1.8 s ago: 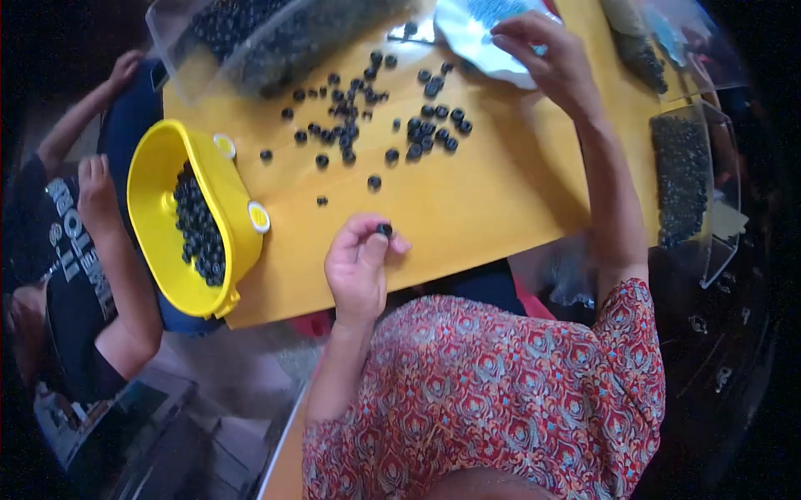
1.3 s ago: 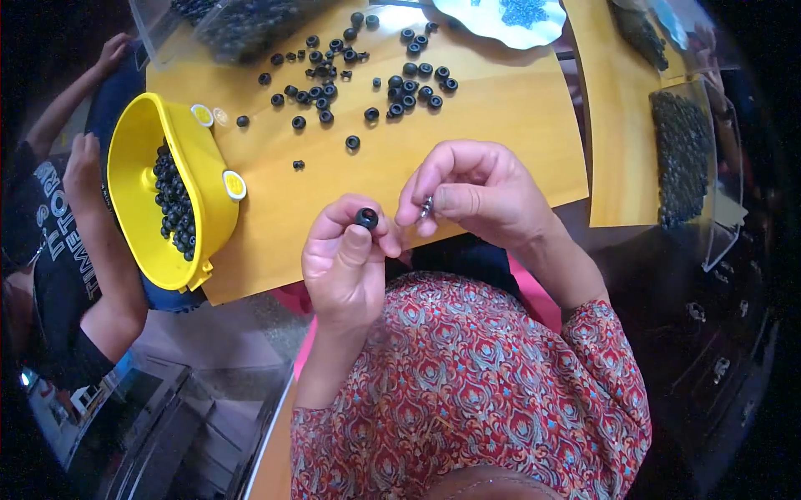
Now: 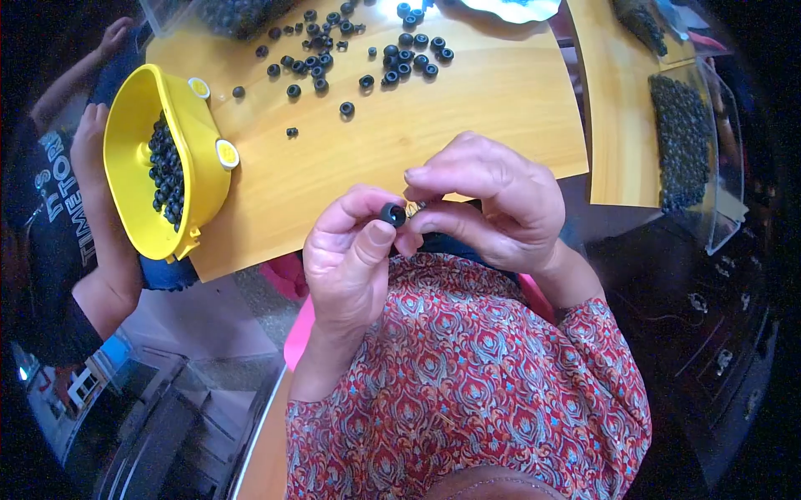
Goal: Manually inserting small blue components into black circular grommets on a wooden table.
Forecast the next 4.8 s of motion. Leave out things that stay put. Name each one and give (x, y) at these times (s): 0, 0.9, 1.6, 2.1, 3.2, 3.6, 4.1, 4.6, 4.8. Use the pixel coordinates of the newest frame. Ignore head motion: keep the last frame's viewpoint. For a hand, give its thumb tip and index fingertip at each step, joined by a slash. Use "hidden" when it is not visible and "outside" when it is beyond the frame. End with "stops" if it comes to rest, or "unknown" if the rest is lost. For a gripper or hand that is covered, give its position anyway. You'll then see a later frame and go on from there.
black round grommet: (393, 215) (391, 213) (344, 179) (342, 168) (382, 205) (378, 207) (384, 206) (379, 211) (376, 216)
small blue spring: (414, 209) (394, 215) (346, 179) (343, 168) (386, 203) hidden hidden hidden hidden
small black plastic insert: (360, 27) (360, 27) (360, 27) hidden (396, 197) (383, 202) (389, 203) (388, 214) (384, 217)
left hand: (381, 225)/(387, 198) (377, 223)/(390, 189) (333, 185)/(352, 170) (331, 176)/(345, 163) (366, 217)/(379, 191) (363, 220)/(375, 190) (369, 218)/(379, 185) (371, 215)/(380, 191) (367, 219)/(381, 194)
right hand: (418, 224)/(414, 175) (413, 232)/(390, 172) (430, 71)/(425, 57) (366, 34)/(366, 24) (411, 204)/(399, 185) (399, 209)/(384, 187) (401, 209)/(389, 186) (406, 216)/(388, 195) (403, 235)/(387, 201)

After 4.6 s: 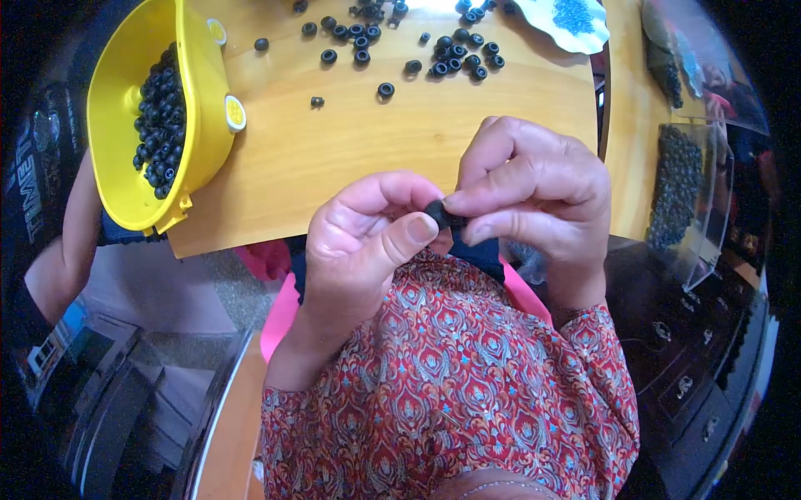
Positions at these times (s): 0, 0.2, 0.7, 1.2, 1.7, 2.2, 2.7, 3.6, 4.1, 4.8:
black round grommet: (437, 214) (434, 219) (432, 240) (431, 215) (430, 194) (389, 149) hidden hidden hidden hidden
small black plastic insert: (456, 221) (453, 224) (446, 246) (446, 223) (446, 203) hidden hidden hidden hidden hidden
black round grommet: (463, 5) (463, 5) (463, 5) (463, 5) (463, 5) (463, 5) hidden hidden (472, 72) (445, 141)
left hand: (426, 216)/(434, 190) (423, 220)/(434, 193) (410, 235)/(427, 219) (439, 259)/(445, 231) (402, 185)/(433, 174) (372, 175)/(399, 162) (377, 188)/(397, 173) (413, 183)/(433, 179) (408, 155)/(427, 145) (438, 152)/(444, 127)
right hand: (468, 225)/(460, 201) (468, 246)/(455, 206) (458, 274)/(414, 212) (460, 294)/(434, 234) (455, 234)/(411, 171) (401, 167)/(379, 133) (158, 43)/(158, 7) (470, 8)/(478, 3) (480, 88)/(462, 20) (568, 22)/(568, 12)

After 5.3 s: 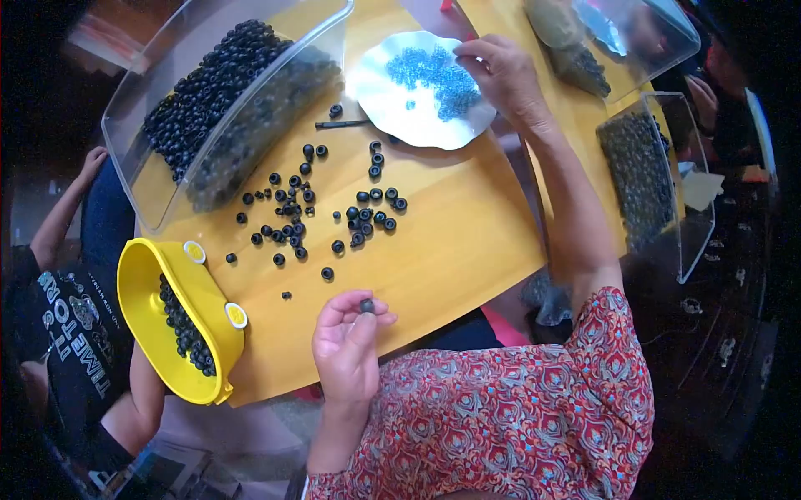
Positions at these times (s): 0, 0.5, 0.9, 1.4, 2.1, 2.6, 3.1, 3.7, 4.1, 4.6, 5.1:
black round grommet: (367, 305) (379, 301) (385, 296) (373, 288) (384, 341) (401, 372) (408, 368) (394, 369) (401, 363) stops
left hand: (369, 316)/(364, 292) (382, 311)/(376, 290) (386, 306)/(384, 286) (365, 297)/(376, 273) (387, 354)/(376, 320) (411, 376)/(392, 349) (405, 375)/(384, 348) (389, 377)/(384, 356) (389, 367)/(393, 346) (384, 366)/(386, 348) (380, 362)/(391, 346)
right hand: (458, 64)/(456, 56) (439, 96)/(434, 88) (445, 100)/(443, 93) (432, 99)/(430, 92) (407, 341)/(391, 330) (418, 367)/(392, 365) (423, 371)/(404, 358) (420, 374)/(406, 362) (417, 366)/(404, 354) (415, 374)/(418, 358) (407, 379)/(405, 361)

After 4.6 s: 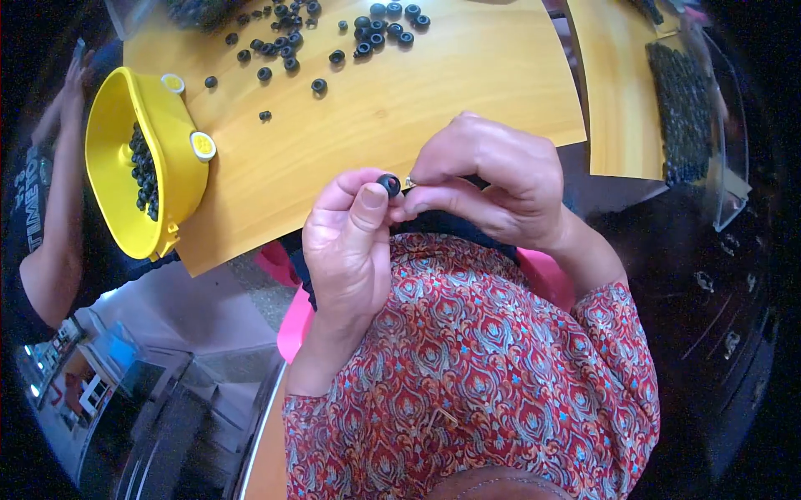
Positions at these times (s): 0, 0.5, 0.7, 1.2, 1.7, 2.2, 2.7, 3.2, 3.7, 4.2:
black round grommet: (388, 185) (391, 187) (391, 187) (389, 181) (389, 176) (383, 182) (352, 154) (319, 143) (327, 148) (349, 155)
small blue spring: (408, 184) (399, 187) (396, 188) (391, 181) (390, 175) (386, 181) (353, 154) (320, 141) (328, 148) (351, 154)
small black plastic insert: (343, 25) (343, 25) (343, 25) (343, 25) (343, 25) (343, 25) (343, 25) (351, 46) (363, 81) (381, 123)
left hand: (372, 191)/(379, 172) (368, 185)/(387, 171) (366, 177)/(396, 165) (357, 174)/(403, 164) (361, 170)/(400, 156) (359, 178)/(398, 159) (328, 156)/(366, 147) (293, 148)/(332, 136) (298, 153)/(337, 142) (319, 160)/(356, 144)
right hand: (416, 205)/(424, 177) (402, 212)/(405, 177) (404, 213)/(396, 171) (405, 198)/(383, 157) (397, 197)/(375, 156) (396, 196)/(370, 154) (384, 95)/(368, 73) (355, 30)/(359, 24) (378, 82)/(344, 70) (393, 138)/(372, 103)

